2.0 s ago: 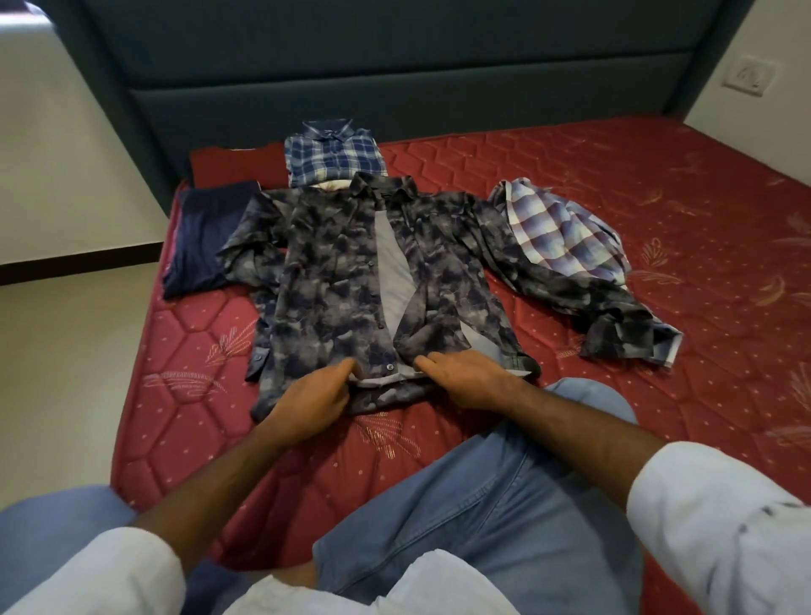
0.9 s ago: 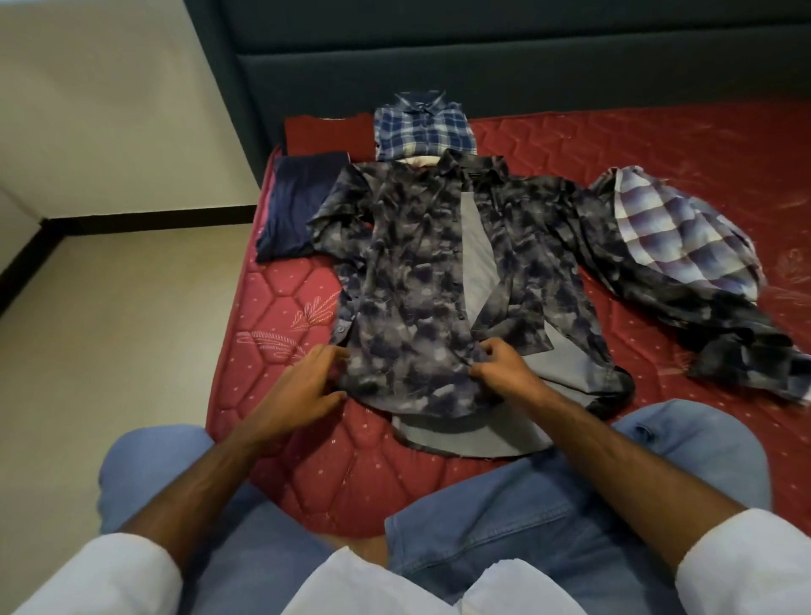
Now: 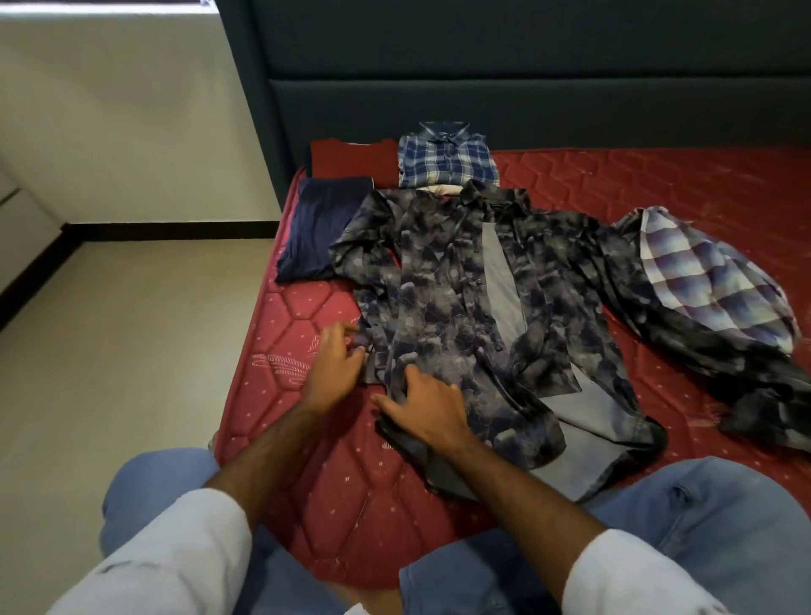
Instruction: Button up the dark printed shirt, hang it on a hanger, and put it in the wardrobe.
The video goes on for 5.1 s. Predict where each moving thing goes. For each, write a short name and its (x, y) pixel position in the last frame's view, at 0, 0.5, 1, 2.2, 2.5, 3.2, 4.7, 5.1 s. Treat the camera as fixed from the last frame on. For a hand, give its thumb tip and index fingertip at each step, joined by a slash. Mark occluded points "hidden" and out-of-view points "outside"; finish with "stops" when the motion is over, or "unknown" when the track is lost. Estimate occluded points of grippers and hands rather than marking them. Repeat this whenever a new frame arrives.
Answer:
dark printed shirt: (492, 307) (489, 306) (478, 309) (502, 312) (508, 310) (516, 313) (500, 311) (500, 310)
left hand: (365, 353)/(357, 343) (333, 315)/(330, 317) (308, 336)/(317, 318) (518, 384)/(519, 370) (514, 371)/(522, 369) (540, 372)/(525, 355) (487, 417)/(486, 412) (491, 409)/(487, 407)
right hand: (379, 394)/(409, 386) (416, 391)/(427, 387) (336, 415)/(344, 412) (579, 411)/(602, 371) (617, 442)/(582, 438) (558, 415)/(559, 399) (536, 403)/(545, 407) (509, 414)/(514, 410)

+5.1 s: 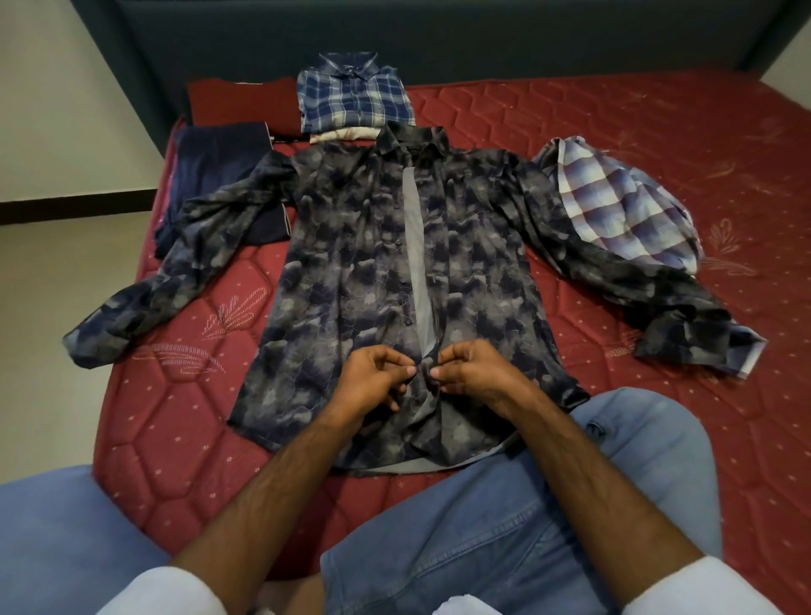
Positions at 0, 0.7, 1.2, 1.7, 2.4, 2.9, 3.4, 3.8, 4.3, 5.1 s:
left hand: (412, 372)/(409, 370) (411, 373)/(409, 371) (409, 365)/(408, 371) (405, 374)/(395, 363) (415, 386)/(401, 355) (382, 349)/(391, 338) (397, 323)/(402, 323) (401, 325)/(403, 324) (406, 327)/(404, 322) (401, 323)/(403, 318)
right hand: (431, 375)/(435, 371) (421, 370)/(421, 371) (415, 374)/(419, 373) (414, 384)/(422, 377) (408, 388)/(423, 385) (414, 409)/(415, 408) (408, 327)/(431, 321) (414, 326)/(434, 317) (420, 322)/(423, 323) (412, 325)/(415, 324)

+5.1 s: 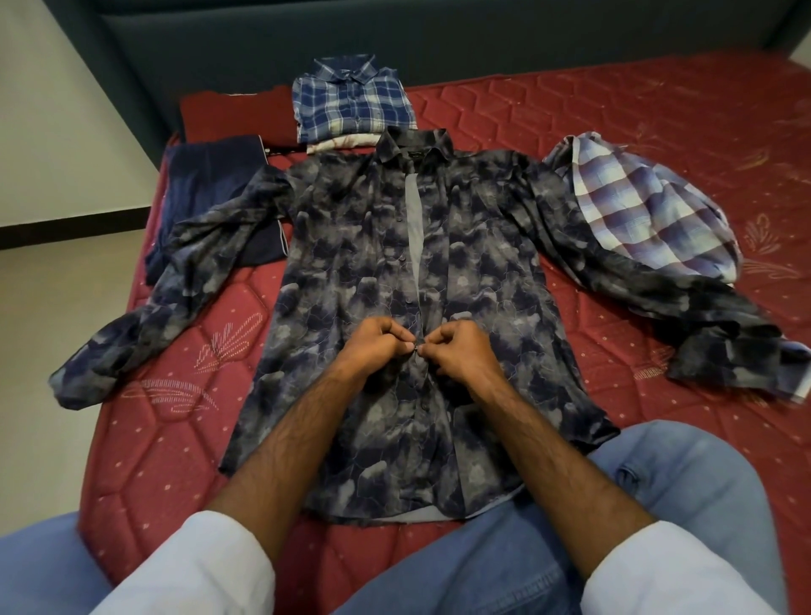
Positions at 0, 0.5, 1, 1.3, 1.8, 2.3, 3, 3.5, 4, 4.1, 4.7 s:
left hand: (407, 348)/(409, 342) (412, 350)/(410, 344) (413, 341)/(407, 343) (409, 341)/(401, 339) (406, 344)/(398, 333) (422, 345)/(403, 330) (401, 300)/(404, 302) (403, 303)/(401, 303) (401, 305)/(402, 301) (400, 305)/(402, 300) (405, 296)/(404, 300)
right hand: (419, 349)/(422, 349) (420, 352)/(423, 351) (413, 356)/(422, 353) (410, 355)/(422, 352) (410, 357)/(423, 348) (434, 322)/(423, 320) (410, 304)/(435, 286) (420, 296)/(426, 297) (416, 297)/(413, 298) (416, 298)/(413, 298) (413, 304)/(413, 300)

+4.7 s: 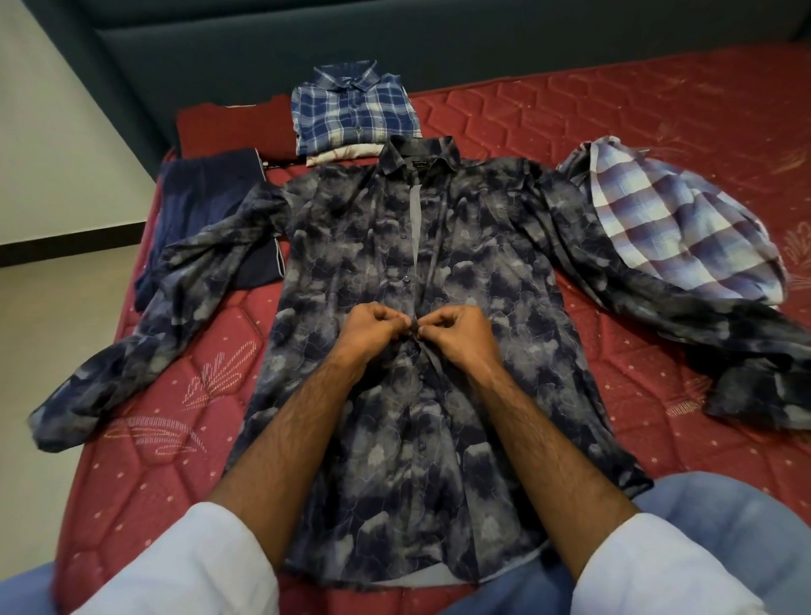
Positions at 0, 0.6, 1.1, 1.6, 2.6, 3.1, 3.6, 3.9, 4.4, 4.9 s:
left hand: (410, 320)/(409, 325) (404, 333)/(396, 322) (405, 332)/(399, 321) (409, 326)/(395, 313) (409, 279)/(408, 278) (406, 275)/(406, 278) (409, 274)/(407, 276) (406, 274)/(407, 274) (406, 278)/(405, 276) (410, 271)/(405, 277)
right hand: (418, 329)/(418, 326) (408, 335)/(420, 332) (413, 331)/(416, 328) (419, 327)/(422, 325) (417, 272)/(421, 274) (423, 279)/(429, 277) (414, 276)/(419, 278) stops

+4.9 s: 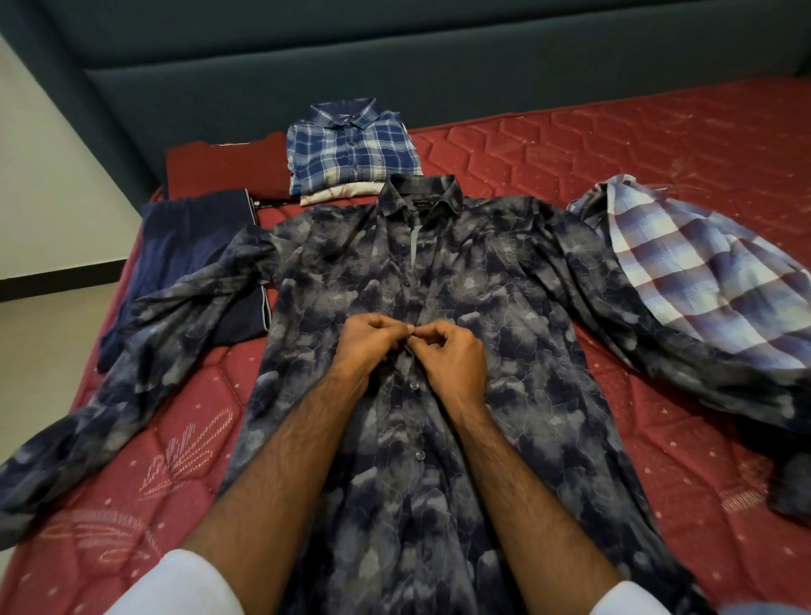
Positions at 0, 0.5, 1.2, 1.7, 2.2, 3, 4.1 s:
left hand: (410, 325)/(404, 331) (400, 332)/(399, 327) (397, 336)/(388, 328) (389, 314)/(384, 306) (404, 285)/(404, 284) (412, 284)/(406, 286) (412, 280)/(404, 286)
right hand: (411, 336)/(414, 334) (409, 338)/(414, 341) (410, 332)/(413, 335) (430, 300)/(426, 301) (419, 290)/(425, 293) (425, 278)/(430, 285) (428, 290)/(418, 282)

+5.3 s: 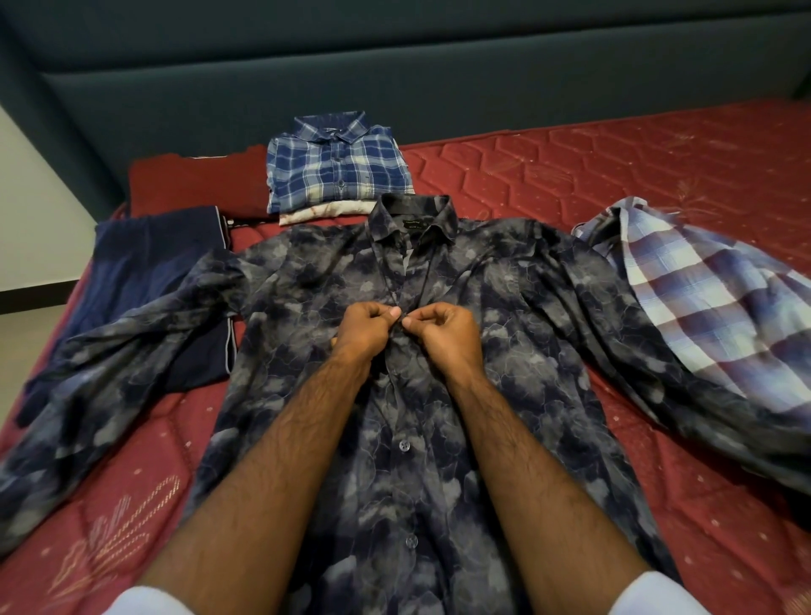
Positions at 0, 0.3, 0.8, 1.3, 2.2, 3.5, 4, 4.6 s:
dark printed shirt: (407, 427) (405, 428) (407, 423) (401, 460) (392, 539) (378, 557) (387, 521) (396, 502)
left hand: (400, 308)/(401, 321) (394, 308)/(390, 321) (347, 411)/(331, 371) (193, 557)/(190, 497) outside outside (309, 565)/(334, 529) (391, 319)/(385, 295)
right hand: (397, 320)/(406, 322) (400, 322)/(403, 317) (490, 400)/(501, 358) (571, 523)/(592, 430) outside outside (408, 523)/(392, 502) (401, 303)/(411, 302)

